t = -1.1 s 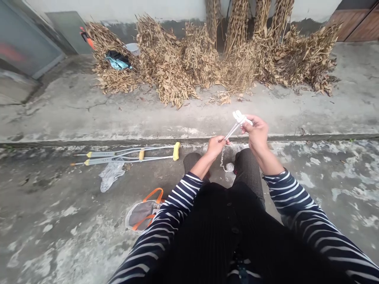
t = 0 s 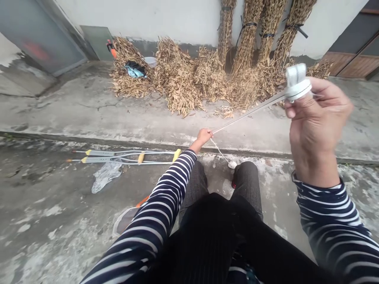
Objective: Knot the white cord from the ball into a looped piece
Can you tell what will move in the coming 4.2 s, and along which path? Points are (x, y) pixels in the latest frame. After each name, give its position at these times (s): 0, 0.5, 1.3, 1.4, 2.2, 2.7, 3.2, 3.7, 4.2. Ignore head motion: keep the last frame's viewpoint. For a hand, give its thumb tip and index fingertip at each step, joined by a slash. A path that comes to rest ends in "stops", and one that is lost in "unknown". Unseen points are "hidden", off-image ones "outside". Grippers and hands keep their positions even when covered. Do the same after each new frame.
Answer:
white cord bundle: (298, 84) (371, 37) (244, 133) (242, 137) (234, 152) (235, 149) (239, 145) (241, 143) (231, 152)
left hand: (213, 134)/(213, 136) (178, 111)/(179, 111) (239, 151)/(240, 154) (237, 157)/(238, 158) (226, 142)/(229, 142) (235, 156)/(233, 159) (235, 152)/(237, 154) (232, 166)/(235, 166) (233, 153)/(233, 157)
right hand: (291, 88)/(299, 83) (343, 54)/(355, 48) (245, 134)/(245, 133) (243, 138)/(241, 137) (235, 154)/(235, 149) (236, 150)/(236, 147) (239, 146)/(240, 144) (243, 144)/(241, 143) (236, 157)/(231, 158)

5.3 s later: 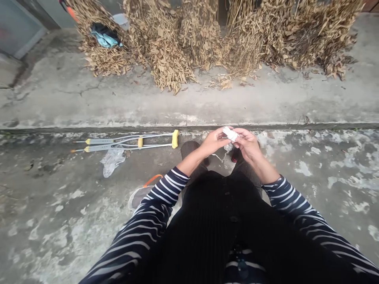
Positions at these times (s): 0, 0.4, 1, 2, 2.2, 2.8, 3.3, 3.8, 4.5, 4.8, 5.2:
white cord bundle: (230, 134) (230, 136) (232, 134) (230, 135) (231, 137) (231, 129) (237, 122) (226, 132) (227, 132) (231, 127) (242, 115)
left hand: (232, 142)/(234, 131) (230, 141)/(231, 140) (228, 139)/(233, 137) (224, 116)/(228, 120) (224, 113)/(224, 118) (232, 136)/(233, 130) (224, 141)/(228, 143) (220, 123)/(222, 128) (228, 138)/(230, 129) (228, 131)/(230, 132) (227, 131)/(230, 132)
right hand: (233, 136)/(234, 131) (230, 139)/(228, 135) (230, 137)/(232, 133) (236, 135)/(232, 134) (234, 138)/(227, 132) (230, 132)/(230, 125) (237, 124)/(236, 120) (235, 133)/(228, 132) (228, 136)/(226, 128) (230, 132)/(231, 124) (240, 120)/(243, 112)

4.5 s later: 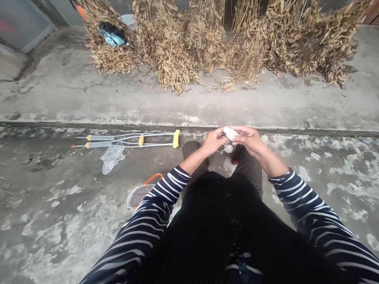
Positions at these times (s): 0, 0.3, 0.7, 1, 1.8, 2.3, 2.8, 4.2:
white cord bundle: (230, 133) (234, 129) (245, 117) (262, 85) hidden hidden (254, 76) (231, 141)
left hand: (230, 140)/(232, 131) (230, 133)/(232, 133) (229, 133)/(233, 133) (225, 123)/(227, 124) unknown
right hand: (231, 138)/(229, 129) (234, 134)/(234, 126) (244, 122)/(247, 115) (258, 94)/(261, 81) unknown

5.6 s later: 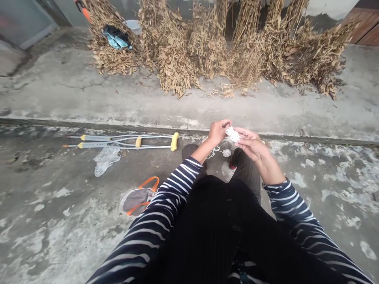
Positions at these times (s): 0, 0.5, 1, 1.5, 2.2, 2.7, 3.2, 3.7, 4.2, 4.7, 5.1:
white cord bundle: (233, 135) (248, 126) (241, 135) (238, 137) (248, 128) (248, 122) (246, 121) (235, 128) (232, 141) (236, 135) (234, 135)
left hand: (228, 128)/(232, 127) (227, 149)/(228, 142) (239, 139)/(242, 134) (236, 142)/(236, 141) (243, 134)/(245, 133) (232, 129)/(236, 132) (228, 133)/(233, 133) (231, 136)/(232, 139) (226, 121)/(228, 124) (232, 133)/(236, 129) (229, 137)/(234, 135)
right hand: (235, 140)/(233, 130) (244, 134)/(247, 124) (241, 141)/(240, 131) (238, 141)/(238, 133) (248, 129)/(248, 125) (248, 126)/(248, 121) (245, 124)/(247, 118) (240, 129)/(236, 128) (235, 143)/(229, 140) (238, 140)/(237, 132) (236, 140)/(234, 132)

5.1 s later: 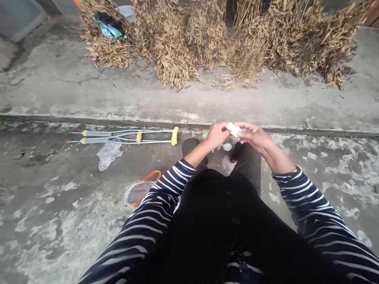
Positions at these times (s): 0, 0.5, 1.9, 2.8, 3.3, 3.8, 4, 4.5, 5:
white cord bundle: (233, 129) (245, 117) outside (248, 108) (246, 106) (242, 113) (237, 122) (231, 131) (229, 130)
left hand: (229, 131)/(234, 129) (229, 128)/(231, 129) (197, 105)/(201, 101) (243, 116)/(244, 120) (230, 124)/(233, 124) (235, 142)/(238, 144) (236, 129)/(237, 132) (225, 103)/(229, 105) (223, 124)/(224, 122)
right hand: (235, 135)/(234, 126) (247, 122)/(245, 114) outside (247, 113)/(248, 105) (246, 111)/(249, 102) (243, 115)/(242, 112) (240, 123)/(237, 122) (235, 134)/(231, 122) (230, 134)/(229, 126)

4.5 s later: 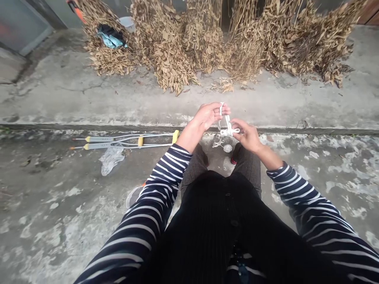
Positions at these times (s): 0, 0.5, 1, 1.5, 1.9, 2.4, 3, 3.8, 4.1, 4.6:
white cord bundle: (229, 132) (227, 130) (231, 125) (241, 118) (244, 120) (240, 118) (246, 108) (249, 109) (262, 100) (230, 130)
left hand: (222, 104)/(226, 106) (222, 125)/(223, 123) (230, 133)/(233, 133) (235, 124)/(237, 127) (236, 127)/(238, 131) (231, 135)/(236, 136) (239, 128)/(239, 117) (230, 127)/(233, 128) (225, 133)/(229, 136) (224, 108)/(227, 112)
right hand: (233, 134)/(228, 123) (228, 135)/(226, 127) (230, 132)/(231, 122) (239, 123)/(240, 115) (244, 125)/(243, 117) (237, 121)/(239, 118) (242, 112)/(246, 106) (243, 112)/(249, 108) (257, 104)/(260, 99) (235, 131)/(232, 129)

